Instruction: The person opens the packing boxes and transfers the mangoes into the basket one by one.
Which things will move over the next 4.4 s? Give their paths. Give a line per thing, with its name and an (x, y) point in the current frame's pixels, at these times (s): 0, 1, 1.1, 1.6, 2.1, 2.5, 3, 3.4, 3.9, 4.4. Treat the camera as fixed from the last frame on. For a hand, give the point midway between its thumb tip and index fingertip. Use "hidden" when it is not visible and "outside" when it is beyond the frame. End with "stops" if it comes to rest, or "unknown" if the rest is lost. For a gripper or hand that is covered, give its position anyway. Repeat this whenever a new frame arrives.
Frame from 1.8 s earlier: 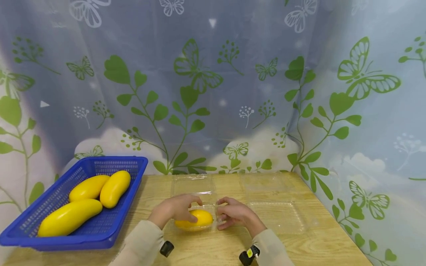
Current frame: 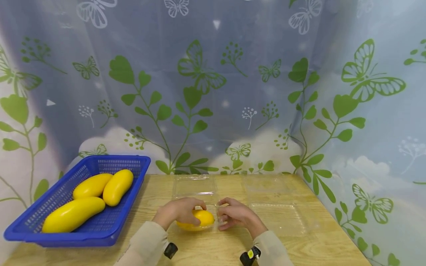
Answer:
small orange-yellow mango: (197, 219) (197, 219) (197, 219) (197, 219) (196, 218) (196, 217) (196, 215) (196, 214) (195, 211) (193, 209)
left hand: (204, 214) (204, 214) (204, 214) (204, 214) (203, 213) (203, 212) (203, 210) (203, 208) (202, 206) (201, 205)

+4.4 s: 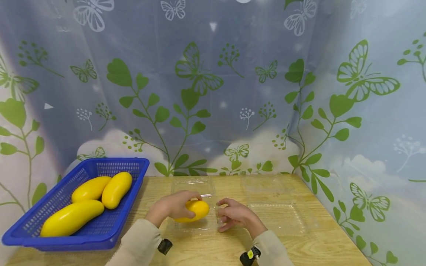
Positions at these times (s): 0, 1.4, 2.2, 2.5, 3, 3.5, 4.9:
small orange-yellow mango: (192, 211) (185, 208) (181, 207) (180, 207) (178, 206) (175, 204) (164, 200)
left hand: (200, 206) (192, 203) (188, 203) (187, 203) (185, 201) (183, 199) (173, 196)

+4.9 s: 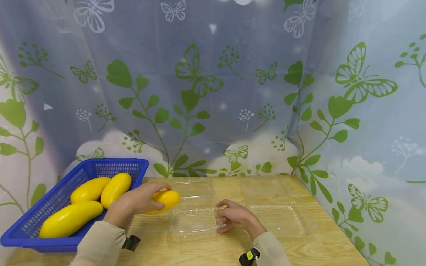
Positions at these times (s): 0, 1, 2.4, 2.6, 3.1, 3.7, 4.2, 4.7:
small orange-yellow mango: (163, 201) (151, 199) (127, 194) (121, 194) (112, 195) (111, 198) (109, 205) (107, 211)
left hand: (172, 196) (161, 193) (138, 188) (133, 187) (124, 189) (122, 190) (122, 195) (122, 202)

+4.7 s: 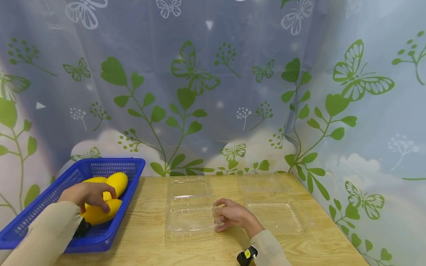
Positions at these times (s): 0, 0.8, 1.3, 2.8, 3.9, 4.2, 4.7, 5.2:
small orange-yellow mango: (102, 211) (103, 217) (103, 219) stops
left hand: (118, 202) (116, 206) (117, 205) (170, 202) (174, 202) (175, 202) (176, 199) (177, 196)
right hand: (214, 204) (214, 205) (214, 205) (214, 204) (217, 201) (217, 202) (218, 200) (218, 197)

